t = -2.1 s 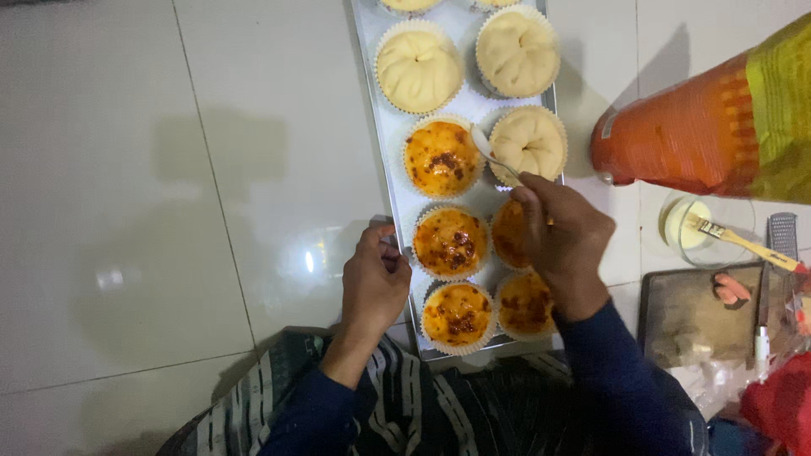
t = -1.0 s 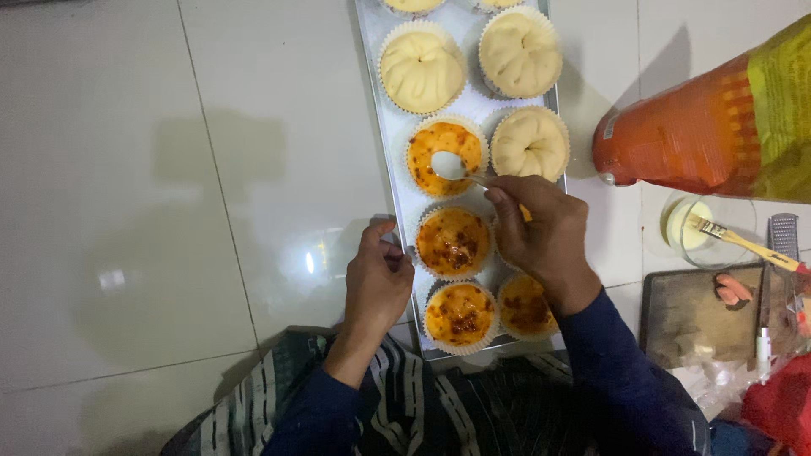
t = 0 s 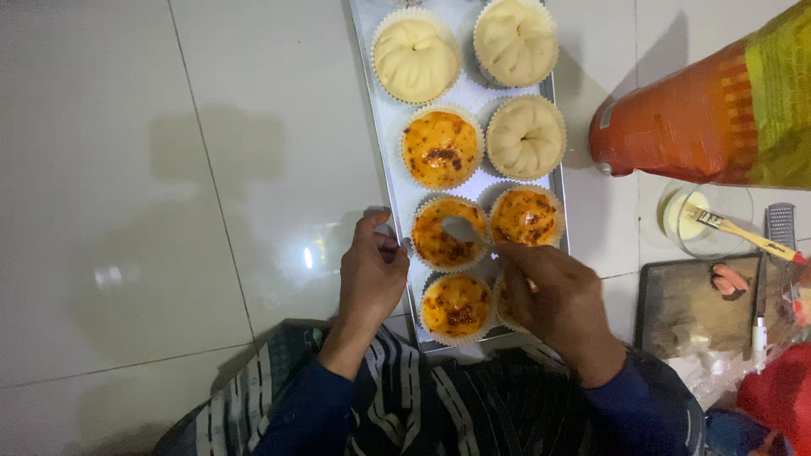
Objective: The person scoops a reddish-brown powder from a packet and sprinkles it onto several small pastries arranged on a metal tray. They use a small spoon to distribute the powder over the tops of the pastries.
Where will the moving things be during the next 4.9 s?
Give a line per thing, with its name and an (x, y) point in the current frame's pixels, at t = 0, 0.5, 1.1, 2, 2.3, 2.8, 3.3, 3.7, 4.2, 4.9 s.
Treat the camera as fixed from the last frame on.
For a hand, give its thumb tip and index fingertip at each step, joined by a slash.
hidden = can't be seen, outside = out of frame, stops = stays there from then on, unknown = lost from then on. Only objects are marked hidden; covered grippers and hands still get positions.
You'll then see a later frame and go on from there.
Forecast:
small white plastic spoon: (485, 242) (452, 234) (473, 140) (441, 161) (464, 149) (496, 130) (506, 135) (477, 191) (472, 191) (460, 115)
right hand: (507, 259)/(497, 253) (472, 235)/(471, 233) (497, 141)/(494, 138) (455, 168)/(447, 169) (475, 157)/(470, 155) (534, 127)/(525, 131) (539, 146)/(527, 148) (482, 215)/(487, 206) (480, 209)/(482, 206) (482, 108)/(488, 116)

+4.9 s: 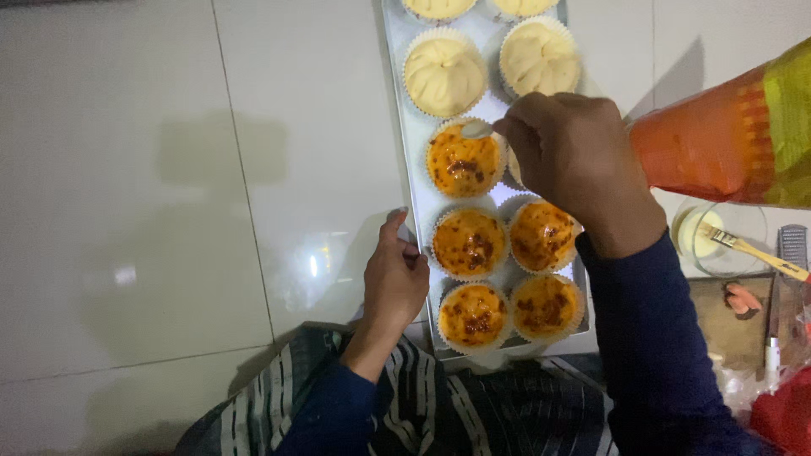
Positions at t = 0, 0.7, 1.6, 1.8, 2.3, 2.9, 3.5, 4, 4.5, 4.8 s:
small white plastic spoon: (489, 129) (499, 139) (539, 287) (523, 337) (514, 262) (479, 264) (480, 283) (636, 259) (574, 229) (494, 183)
right hand: (511, 123)/(516, 131) (517, 139)/(518, 137) (571, 287)/(562, 288) (547, 326)/(538, 329) (540, 263)/(535, 260) (507, 265)/(492, 260) (499, 294)/(491, 289) (666, 274)/(666, 265) (596, 242)/(604, 232) (508, 185)/(511, 180)

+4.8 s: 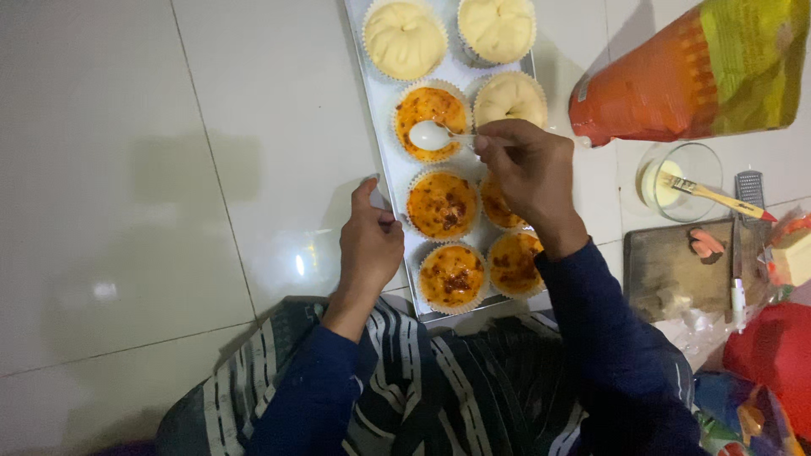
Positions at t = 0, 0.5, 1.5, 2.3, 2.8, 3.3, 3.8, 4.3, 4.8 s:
small white plastic spoon: (461, 138) (457, 128) (468, 140) (550, 192) (527, 189) (498, 170) (470, 151) (462, 145) (438, 102)
right hand: (475, 139)/(477, 134) (472, 136)/(465, 132) (494, 131)/(487, 134) (561, 201)/(564, 196) (538, 192)/(540, 194) (507, 159)/(505, 156) (471, 172)/(474, 168) (468, 154)/(470, 152) (445, 105)/(447, 114)

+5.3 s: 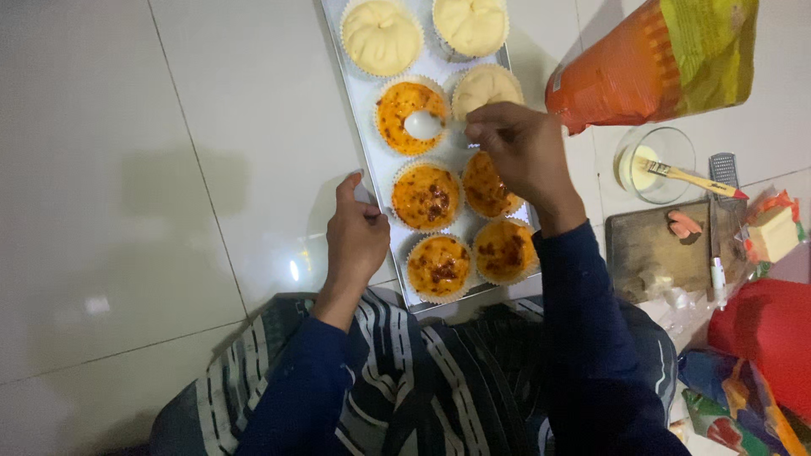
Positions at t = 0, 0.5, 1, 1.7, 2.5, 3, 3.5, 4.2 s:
small white plastic spoon: (454, 125) (561, 233) (558, 270) (537, 264) (578, 232) (597, 226) (627, 221) (593, 224)
metal tray of pastries: (449, 110) (449, 110) (449, 110) (449, 110) (402, 129) (390, 152) (430, 187) (382, 201)
left hand: (380, 218)/(356, 177) (380, 218)/(355, 176) (379, 218)/(353, 177) (382, 216)/(353, 180) (354, 239)/(322, 227) (443, 256)/(422, 259) (417, 265)/(402, 278) (369, 265)/(348, 278)
right hand: (477, 122)/(471, 119) (582, 231)/(578, 227) (575, 267)/(567, 264) (558, 261)/(550, 258) (600, 239)/(600, 232) (621, 239)/(621, 231) (646, 234)/(651, 227) (606, 239)/(610, 227)

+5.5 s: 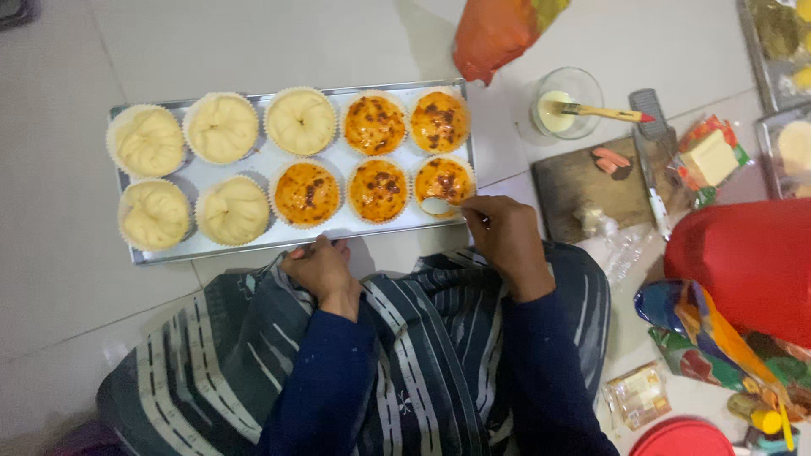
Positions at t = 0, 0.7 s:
small white plastic spoon: (460, 209) (639, 212)
right hand: (470, 211)/(463, 206) (635, 223)/(653, 213)

